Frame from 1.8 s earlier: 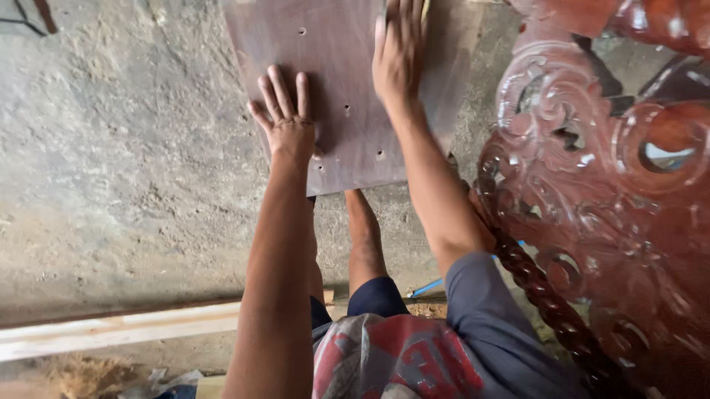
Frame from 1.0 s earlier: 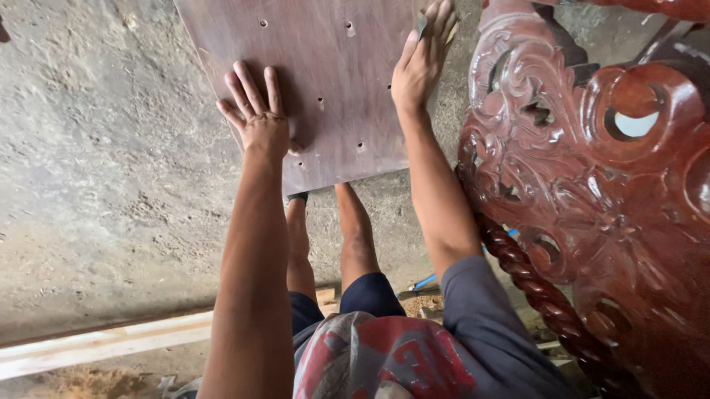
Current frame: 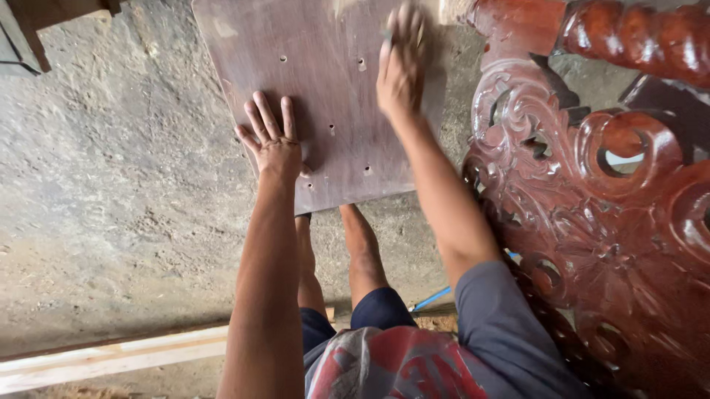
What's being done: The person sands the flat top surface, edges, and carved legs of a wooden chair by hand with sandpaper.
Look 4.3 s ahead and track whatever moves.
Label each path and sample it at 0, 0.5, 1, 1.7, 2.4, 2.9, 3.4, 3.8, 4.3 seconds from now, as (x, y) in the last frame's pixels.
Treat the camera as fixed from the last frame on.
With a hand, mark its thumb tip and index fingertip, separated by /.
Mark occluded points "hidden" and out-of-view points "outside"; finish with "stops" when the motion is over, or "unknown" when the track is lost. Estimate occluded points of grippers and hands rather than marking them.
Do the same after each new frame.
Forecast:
folded piece of sandpaper: (402, 33) (404, 18) (414, 8) outside outside (216, 96) (324, 212) (422, 201) (376, 216)
left hand: (300, 156)/(283, 101) (298, 139)/(283, 92) (285, 139)/(280, 91) (280, 141)/(284, 93) (291, 143)/(280, 99) (208, 197)/(185, 171) (282, 206)/(257, 186) (322, 220)/(312, 200) (327, 135)/(327, 80)
right hand: (395, 33)/(404, 4) (396, 28)/(397, 14) (391, 21)/outside (375, 13)/(381, 9) outside/(263, 17) (216, 131)/(220, 128) (318, 225)/(322, 211) (429, 203)/(424, 197) (362, 221)/(362, 212)

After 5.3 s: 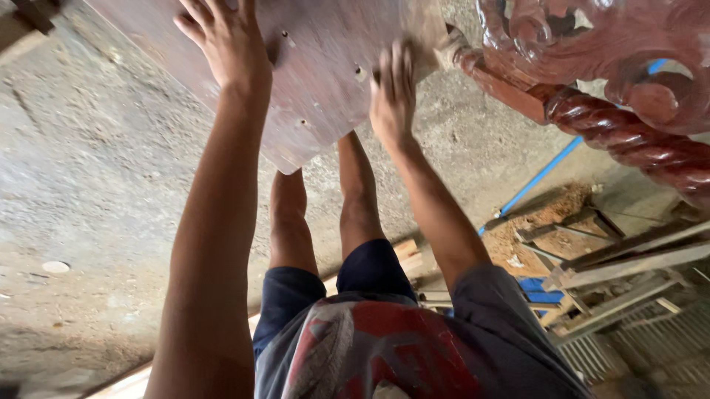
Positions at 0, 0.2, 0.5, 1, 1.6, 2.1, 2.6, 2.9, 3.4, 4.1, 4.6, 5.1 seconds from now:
folded piece of sandpaper: (390, 69) (409, 44) (396, 26) (420, 88) outside outside outside outside outside outside outside outside
left hand: (236, 42)/outside (234, 44)/outside (240, 50)/outside (251, 67)/outside (182, 43)/outside (178, 32)/outside (168, 15)/outside (177, 37)/outside (182, 29)/outside (178, 38)/outside (169, 29)/outside outside
right hand: (380, 72)/(390, 46) (396, 62)/(406, 33) (393, 43)/(398, 16) (406, 98)/(414, 72) outside outside outside outside outside outside outside outside

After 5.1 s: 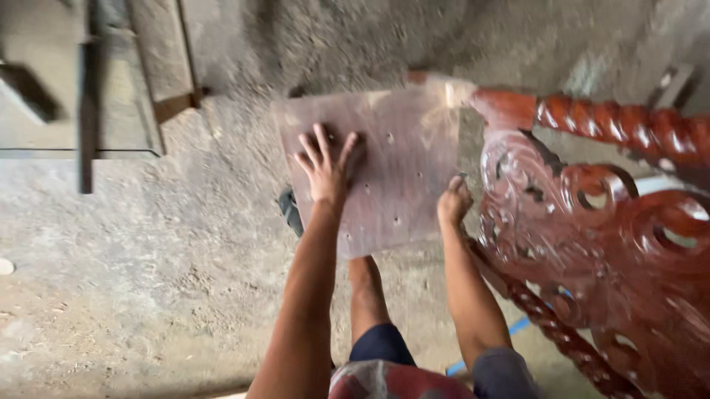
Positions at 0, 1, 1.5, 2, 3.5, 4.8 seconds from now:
folded piece of sandpaper: (459, 180) (454, 128) (432, 112) (424, 83) (436, 101) (385, 232)
left hand: (340, 160)/(353, 128) (344, 175)/(357, 140) (335, 172)/(356, 140) (332, 173)/(355, 137) (333, 178)/(357, 143) (360, 228)/(362, 220)
right hand: (459, 159)/(457, 157) (440, 148)/(451, 131) (419, 136)/(429, 114) (414, 90)/(414, 94) (425, 116)/(432, 98) (386, 235)/(384, 232)

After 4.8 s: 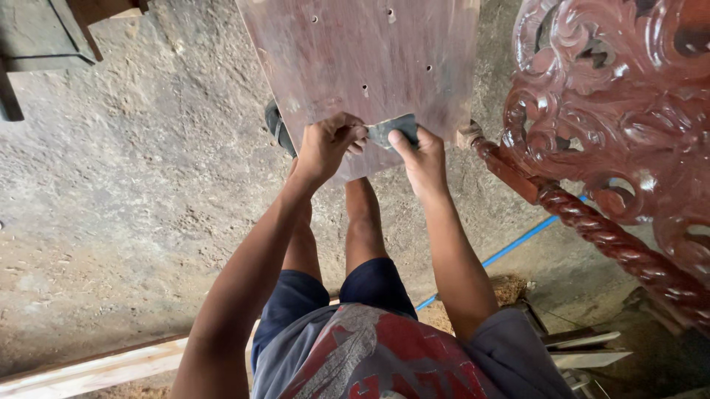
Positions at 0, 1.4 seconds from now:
folded piece of sandpaper: (392, 131) outside
left hand: (360, 129)/(361, 118) (309, 39)/outside
right hand: (393, 133)/(390, 132) outside

